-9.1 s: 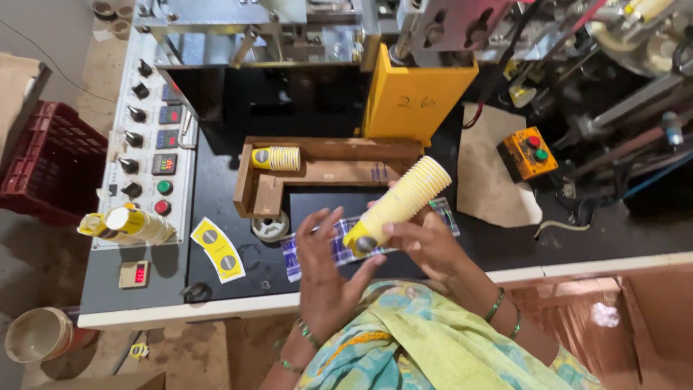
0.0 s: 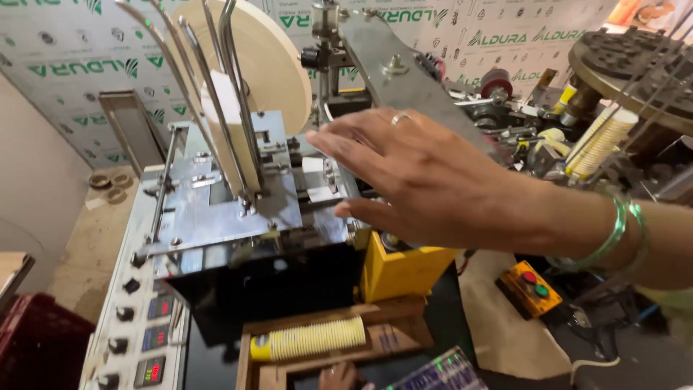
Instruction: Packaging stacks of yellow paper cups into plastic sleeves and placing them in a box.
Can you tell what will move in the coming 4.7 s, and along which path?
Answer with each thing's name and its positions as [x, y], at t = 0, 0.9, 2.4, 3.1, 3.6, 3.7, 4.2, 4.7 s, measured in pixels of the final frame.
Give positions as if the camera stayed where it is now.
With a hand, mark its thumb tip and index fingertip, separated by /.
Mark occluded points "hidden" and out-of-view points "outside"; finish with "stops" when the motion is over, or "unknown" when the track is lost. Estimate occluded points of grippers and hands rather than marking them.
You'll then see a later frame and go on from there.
right hand: [346, 217]/[318, 134] outside outside/[456, 389] outside outside outside outside outside

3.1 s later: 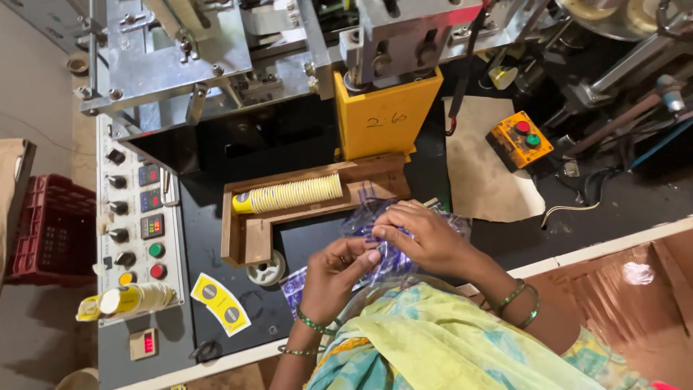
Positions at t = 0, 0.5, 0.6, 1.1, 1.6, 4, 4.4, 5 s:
clear plastic sleeve with purple print: [392, 241] [391, 241] [391, 241] [393, 234] [382, 228] hidden [389, 226] [351, 252]
left hand: [375, 253]/[372, 258] [376, 256]/[377, 255] [378, 253]/[374, 256] [384, 248]/[374, 255] [392, 250]/[385, 251] unknown
right hand: [379, 236]/[381, 230] [385, 234]/[387, 228] [386, 236]/[386, 229] [389, 231]/[390, 216] [393, 238]/[396, 232] unknown

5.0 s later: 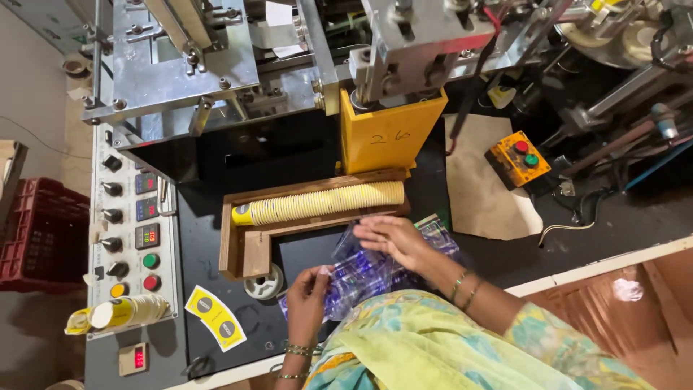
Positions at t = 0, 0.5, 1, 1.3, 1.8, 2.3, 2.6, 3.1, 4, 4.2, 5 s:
long stack of yellow paper cups: [309, 204] [309, 204] [312, 203] [307, 205] [319, 212] [387, 255] [381, 263] [384, 274] [371, 292] [362, 313] [361, 321]
clear plastic sleeve with purple print: [363, 271] [387, 254] [397, 252] [397, 252] [340, 260] [340, 249] [323, 234] [317, 234] [367, 245] [369, 286] [379, 289]
left hand: [323, 271]/[330, 271] [348, 251]/[344, 247] [375, 235]/[369, 239] [366, 236]/[359, 241] [268, 234]/[264, 232] [336, 218]/[340, 211] [298, 154]/[294, 141] [308, 148]/[302, 145] [380, 331]/[381, 322] outside/[394, 379] [477, 310]/[461, 297]
right hand: [379, 215]/[369, 214] [405, 202]/[403, 190] [383, 211]/[380, 184] [394, 207]/[402, 189] [371, 215]/[379, 208] [363, 213]/[354, 172] [366, 222]/[341, 170] [347, 243]/[337, 174] [436, 302]/[429, 294] [456, 357]/[451, 352] [449, 301]/[429, 261]

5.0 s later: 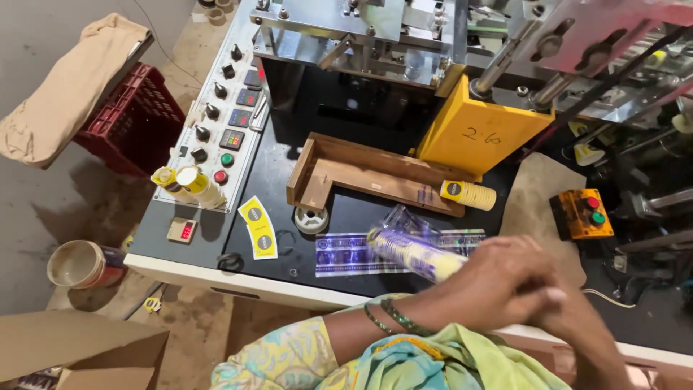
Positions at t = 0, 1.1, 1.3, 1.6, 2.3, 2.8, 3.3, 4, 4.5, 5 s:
long stack of yellow paper cups: [449, 265] [546, 248] [540, 243] [561, 217] [640, 273] [536, 266] [521, 293] [513, 274] [504, 275] [590, 283]
clear plastic sleeve with purple print: [444, 263] [547, 231] [543, 233] [574, 215] [624, 263] [532, 260] [517, 288] [510, 269] [501, 272] [592, 285]
left hand: [559, 299]/[544, 285] [520, 278]/[521, 187] [549, 274]/[562, 209] [555, 235]/[571, 205] [524, 212]/[517, 207] [527, 246]/[523, 230] [498, 210]/[499, 201] [526, 239]/[516, 239] [531, 247]/[522, 249] [525, 317]/[545, 260]
right hand: [505, 301]/[498, 259] [617, 253]/[588, 246] [590, 276]/[560, 268] [660, 287]/[636, 271] [520, 249]/[504, 251] [562, 224]/[550, 221] [536, 228]/[537, 214] [555, 236]/[558, 216] [561, 234]/[561, 219] outside

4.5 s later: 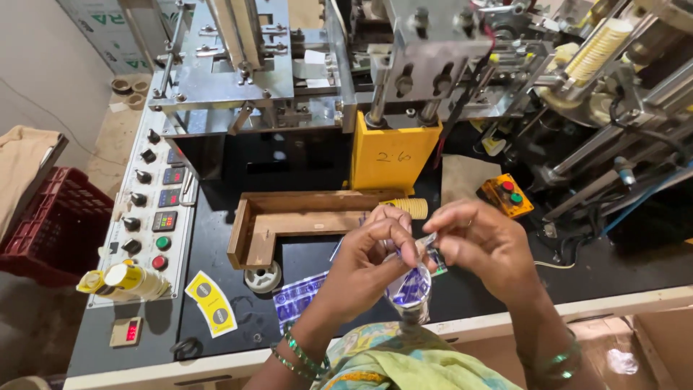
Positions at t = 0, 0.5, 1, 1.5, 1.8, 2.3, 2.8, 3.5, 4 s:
long stack of yellow paper cups: [409, 290] [470, 275] [252, 308] outside outside hidden hidden hidden hidden
short stack of yellow paper cups: [406, 208] [406, 208] [408, 229] [263, 244] stops
clear plastic sleeve with purple print: [409, 287] [477, 275] [252, 308] outside outside hidden hidden hidden hidden
clear plastic sleeve with purple print: hidden hidden hidden hidden hidden [348, 312] [358, 296] [391, 293] [394, 286]
left hand: [418, 260]/[411, 263] [437, 322]/[439, 265] [286, 371]/[256, 367] outside outside [303, 344]/[298, 341] [340, 308]/[324, 297] [342, 296]/[340, 302] [393, 302]/[387, 272]
right hand: [445, 239]/[441, 226] [535, 203]/[549, 207] [428, 226]/[442, 221] [401, 235]/[404, 222] [414, 250]/[415, 240] [394, 301]/[390, 294] [377, 295]/[377, 273] [399, 274]/[399, 271] [399, 266]/[403, 259]

